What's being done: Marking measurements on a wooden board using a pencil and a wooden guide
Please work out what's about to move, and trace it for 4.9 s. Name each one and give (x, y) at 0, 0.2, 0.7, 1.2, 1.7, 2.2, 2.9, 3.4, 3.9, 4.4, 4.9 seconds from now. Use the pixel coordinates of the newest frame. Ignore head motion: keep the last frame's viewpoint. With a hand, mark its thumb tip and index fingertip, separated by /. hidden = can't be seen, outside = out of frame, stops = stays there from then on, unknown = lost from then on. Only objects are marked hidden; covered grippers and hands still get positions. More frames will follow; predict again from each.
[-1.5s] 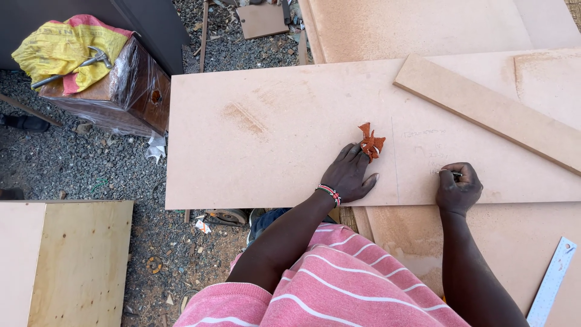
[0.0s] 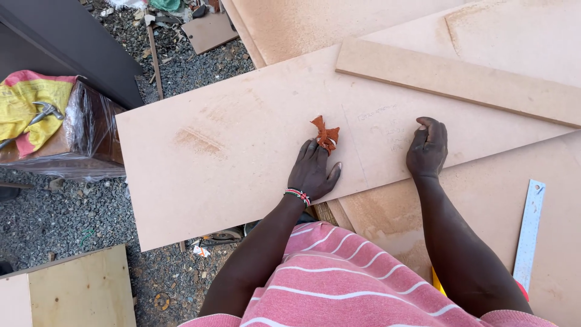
left hand: (340, 164)/(327, 146) (340, 163)/(326, 148) (261, 105)/(282, 103) (339, 165)/(326, 149) (333, 159)/(317, 145) stops
right hand: (426, 127)/(419, 121) (422, 128)/(416, 125) (408, 130)/(412, 124) (409, 132)/(413, 125) (413, 130)/(415, 123) (426, 126)/(424, 119) (425, 127)/(422, 120) (423, 128)/(421, 121) (423, 129)/(420, 122) (421, 129)/(420, 122) (417, 132)/(418, 123)

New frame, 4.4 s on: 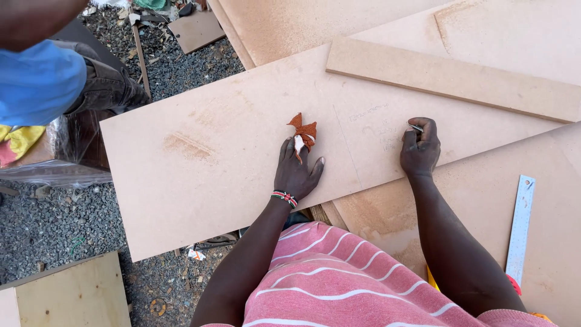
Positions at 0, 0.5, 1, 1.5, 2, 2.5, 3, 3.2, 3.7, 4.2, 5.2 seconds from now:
short black-and-white pencil: (415, 127) (415, 130) (428, 129) (424, 132) (426, 128) (428, 131) (428, 132) (424, 133) (420, 141) (418, 144) (417, 145)
right hand: (413, 130)/(412, 124) (410, 133)/(410, 125) (423, 129)/(426, 123) (420, 131)/(419, 129) (413, 131)/(420, 124) (416, 130)/(425, 130) (417, 131)/(424, 129) (415, 134)/(418, 129) (411, 144)/(413, 137) (411, 144)/(412, 142) (409, 147)/(409, 144)

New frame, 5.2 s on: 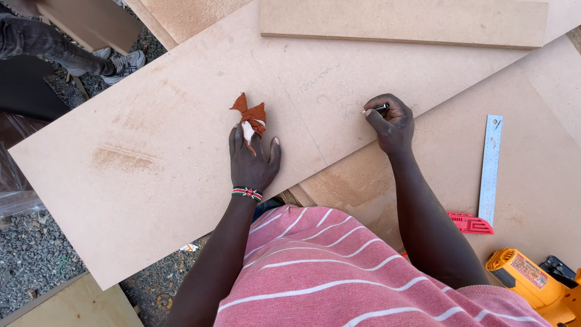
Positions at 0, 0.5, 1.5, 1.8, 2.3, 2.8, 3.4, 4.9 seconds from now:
short black-and-white pencil: (376, 108) (376, 108) (375, 109) (375, 108) (376, 108) (375, 108) (375, 94) (372, 118)
right hand: (368, 111)/(367, 108) (368, 110)/(367, 107) (368, 110)/(367, 107) (367, 109)/(367, 107) (367, 110)/(367, 108) (369, 110)/(368, 107) (368, 96)/(364, 94) (366, 121)/(365, 113)

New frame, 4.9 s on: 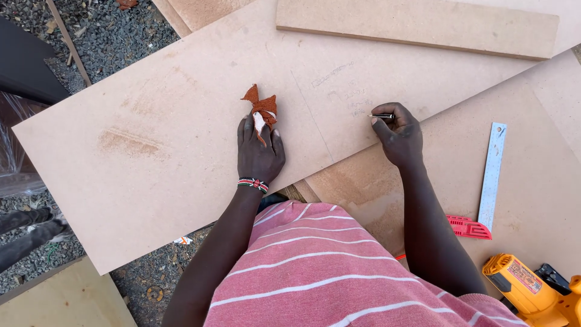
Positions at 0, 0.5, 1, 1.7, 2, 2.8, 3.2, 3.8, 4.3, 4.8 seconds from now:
left hand: (275, 131)/(268, 122) (275, 131)/(268, 122) (275, 131)/(268, 123) (335, 154)/(300, 114) (357, 166)/(327, 122) (356, 161)/(329, 114) stops
right hand: (376, 119)/(375, 111) (376, 115)/(373, 109) (376, 113)/(374, 107) (378, 114)/(378, 109) (379, 112)/(379, 107) (367, 110)/(365, 106) (371, 110)/(369, 108) stops

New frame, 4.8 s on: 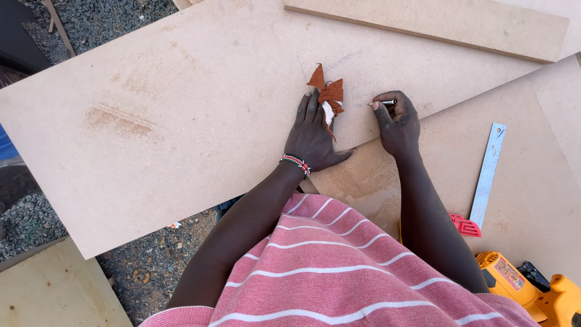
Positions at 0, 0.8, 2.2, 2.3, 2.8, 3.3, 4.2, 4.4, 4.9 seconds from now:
short black-and-white pencil: (383, 104) (383, 103) (401, 95) (401, 94) (400, 95) (394, 101) (355, 81) (332, 74) (333, 65)
left hand: (361, 154)/(331, 105) (359, 153)/(331, 103) (358, 155)/(329, 109) (358, 153)/(330, 102) (346, 165)/(328, 107) (352, 151)/(337, 102) (314, 132)/(291, 83) (302, 125)/(279, 75) (299, 130)/(284, 73)
right hand: (378, 103)/(376, 101) (379, 102)/(376, 100) (395, 93)/(394, 91) (395, 93)/(394, 91) (393, 93)/(392, 91) (386, 99)/(386, 97) (355, 87)/(349, 77) (332, 76)/(328, 66) (330, 66)/(326, 58)

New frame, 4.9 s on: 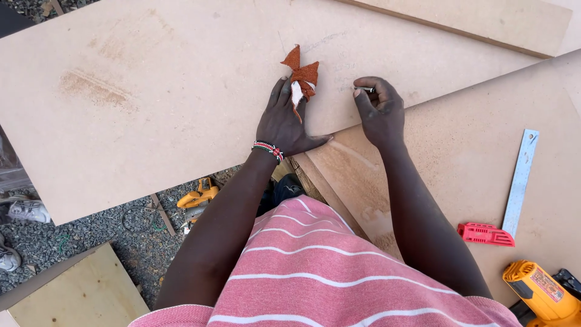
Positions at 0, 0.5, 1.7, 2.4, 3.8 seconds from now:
short black-and-white pencil: (363, 89) (374, 85) (353, 100) (264, 111) (258, 127)
left hand: (326, 148)/(308, 93) (327, 152)/(317, 88) (256, 166)/(214, 136) (255, 164)/(216, 131) (250, 164)/(214, 133)
right hand: (360, 90)/(356, 82) (372, 84)/(366, 81) (347, 100)/(351, 100) (258, 111)/(263, 109) (255, 126)/(257, 125)

